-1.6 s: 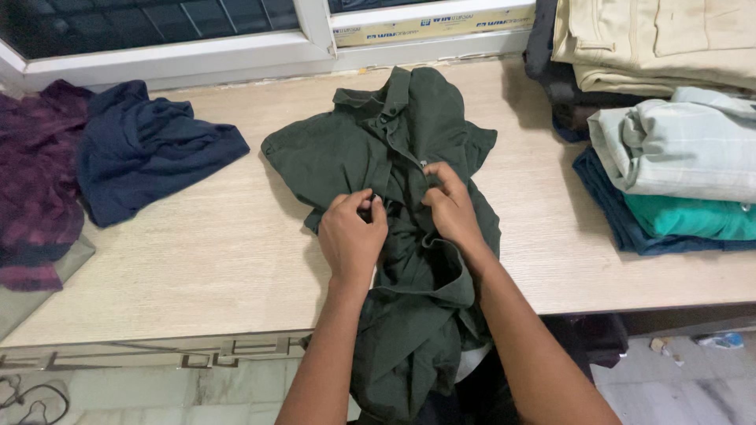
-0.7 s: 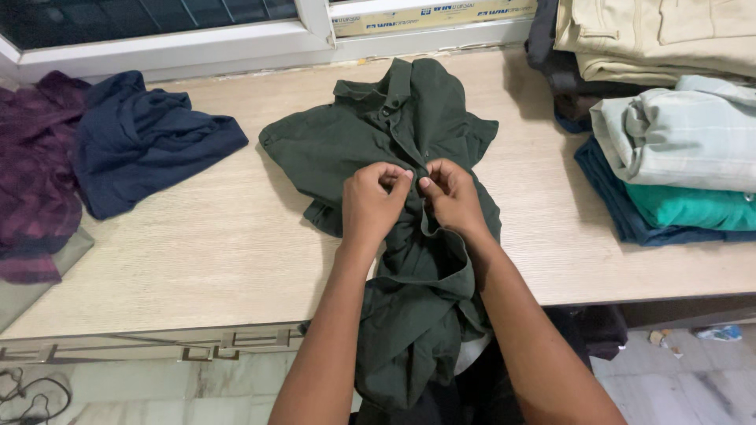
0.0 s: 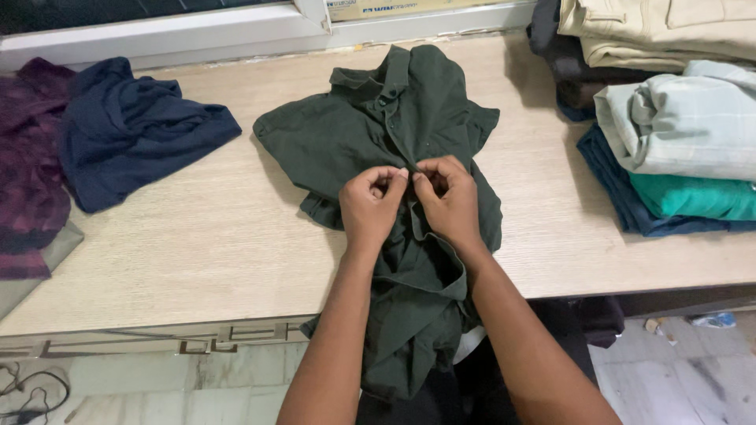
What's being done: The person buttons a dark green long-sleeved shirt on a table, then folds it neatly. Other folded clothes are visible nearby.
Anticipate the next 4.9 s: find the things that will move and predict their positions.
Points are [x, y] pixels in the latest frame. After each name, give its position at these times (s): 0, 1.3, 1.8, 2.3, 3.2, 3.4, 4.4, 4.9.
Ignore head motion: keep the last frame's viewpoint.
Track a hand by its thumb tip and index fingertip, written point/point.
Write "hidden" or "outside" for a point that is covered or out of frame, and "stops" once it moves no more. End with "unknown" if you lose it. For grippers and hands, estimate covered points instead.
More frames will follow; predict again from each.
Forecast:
left hand: [403, 172]/[400, 176] [400, 172]/[400, 176] [404, 171]/[395, 173] [391, 169]/[394, 176] [399, 170]/[401, 179] [394, 171]/[397, 178] [364, 183]/[371, 183] [412, 233]/[383, 213]
right hand: [418, 174]/[419, 168] [413, 179]/[409, 172] [412, 187]/[403, 179] [414, 178]/[407, 172] [404, 180]/[410, 179] [403, 179]/[406, 177] [414, 169]/[414, 181] [462, 227]/[452, 204]

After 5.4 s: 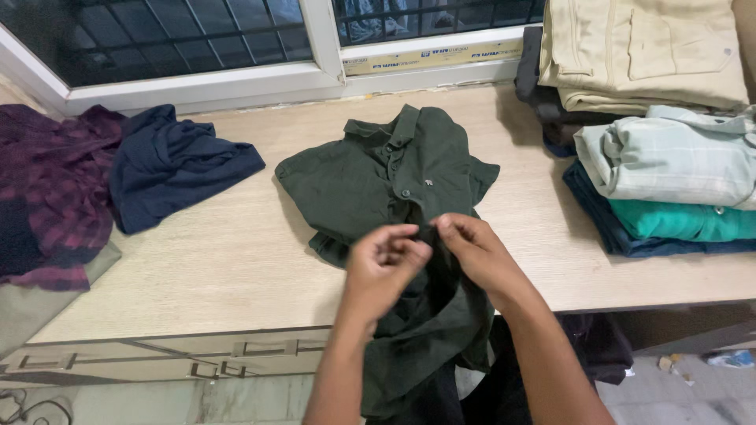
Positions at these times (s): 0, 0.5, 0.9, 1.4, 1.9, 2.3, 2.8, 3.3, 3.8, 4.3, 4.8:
dark green long-sleeved shirt: [419, 230] [415, 231] [411, 240] [424, 188] [464, 212] [438, 216] [454, 237] [391, 253] [385, 240] stops
left hand: [426, 252]/[417, 233] [311, 168]/[273, 156] [314, 217]/[293, 167] [246, 122]/[227, 117] outside unknown
right hand: [440, 221]/[427, 232] [456, 152]/[472, 140] [431, 164]/[442, 158] [492, 69]/[521, 12] outside outside outside [417, 178]/[420, 177] [389, 182]/[396, 156] [401, 177]/[399, 170] [390, 222]/[395, 210]

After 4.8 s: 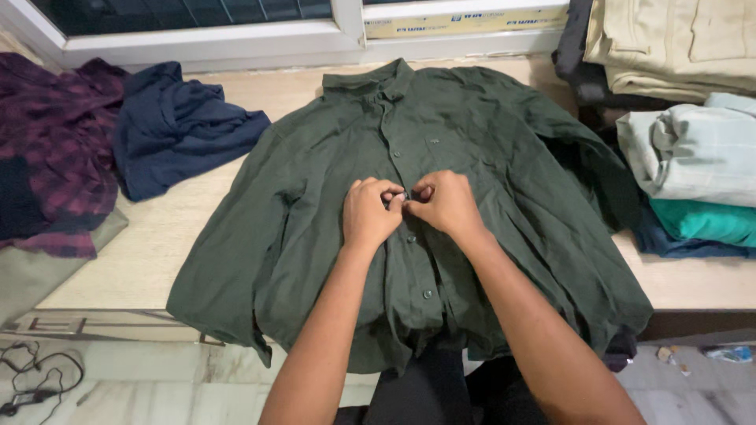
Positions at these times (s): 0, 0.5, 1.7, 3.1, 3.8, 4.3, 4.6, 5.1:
left hand: [400, 198]/[399, 192] [395, 197]/[393, 200] [417, 194]/[413, 196] [411, 195]/[415, 197] [417, 189]/[414, 193] [412, 192]/[406, 188] stops
right hand: [413, 203]/[419, 190] [428, 191]/[423, 192] [429, 189]/[427, 191] [428, 190]/[422, 193] [421, 201]/[422, 198] stops

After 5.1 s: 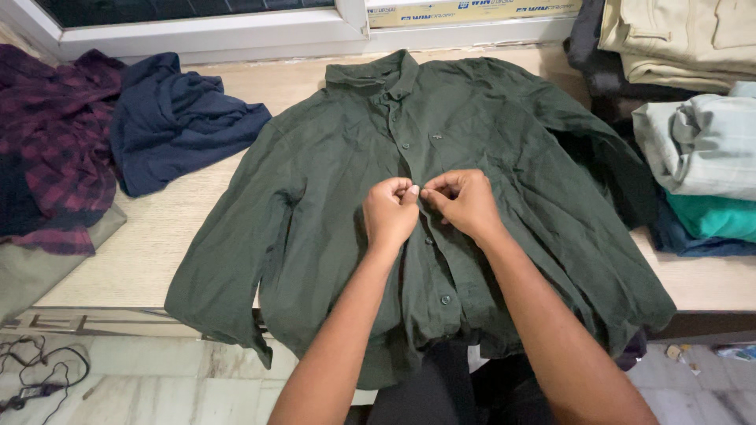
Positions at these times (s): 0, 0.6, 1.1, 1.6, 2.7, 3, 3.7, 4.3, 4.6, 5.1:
left hand: [415, 186]/[410, 183] [413, 182]/[411, 185] [412, 182]/[401, 176] [410, 185]/[382, 174] [414, 187]/[392, 181] [420, 186]/[406, 192] [415, 189]/[407, 188] [418, 187]/[410, 188] [416, 186]/[411, 187] [413, 214]/[403, 214]
right hand: [426, 192]/[426, 191] [420, 191]/[423, 191] [419, 187]/[427, 190] [418, 189]/[426, 193] [425, 185]/[429, 187] [425, 184]/[426, 186] [423, 184]/[426, 189] [426, 181]/[426, 189] [430, 181]/[427, 186] [440, 220]/[445, 214]

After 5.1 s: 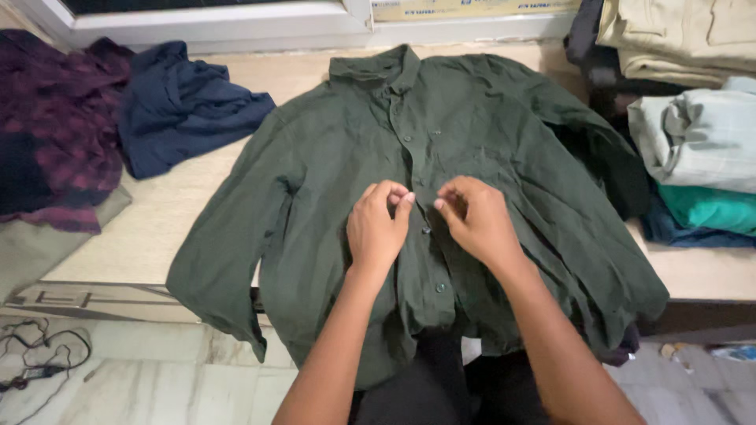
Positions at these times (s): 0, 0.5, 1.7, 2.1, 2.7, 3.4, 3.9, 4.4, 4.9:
dark green long-sleeved shirt: [423, 203] [429, 210] [432, 217] [431, 217] [428, 216] stops
left hand: [413, 197]/[403, 197] [428, 241]/[422, 240] [430, 243]/[437, 246] [430, 241]/[436, 244] [431, 233]/[434, 247] [430, 237]/[421, 235] [427, 240]/[421, 237] [425, 244]/[396, 217] [427, 231]/[418, 228]
right hand: [438, 203]/[444, 198] [456, 240]/[458, 227] [448, 248]/[452, 242] [445, 249]/[451, 239] [446, 260]/[440, 246] [437, 246]/[442, 243] stops

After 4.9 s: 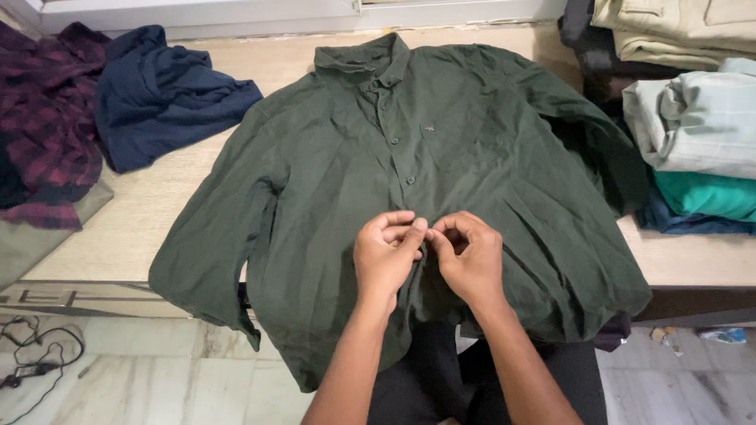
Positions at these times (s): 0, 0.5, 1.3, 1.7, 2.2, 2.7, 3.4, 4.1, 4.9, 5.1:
dark green long-sleeved shirt: [416, 205] [415, 202] [413, 190] [395, 145] [393, 135] [389, 146] [397, 146] stops
left hand: [421, 220]/[412, 217] [419, 217]/[395, 206] [346, 153]/[309, 131] [324, 84]/[290, 64] [319, 61]/[287, 45] [299, 64]/[294, 76] [403, 170]/[399, 164] [402, 175]/[397, 171] [402, 169]/[402, 178] [402, 170]/[402, 177]
right hand: [431, 231]/[437, 235] [430, 228]/[433, 233] [453, 131]/[474, 96] [431, 71]/[453, 42] [424, 42]/[443, 21] [403, 137]/[406, 137] [424, 159]/[417, 146] [403, 179]/[422, 168] [416, 179]/[411, 176] [417, 180]/[414, 174]

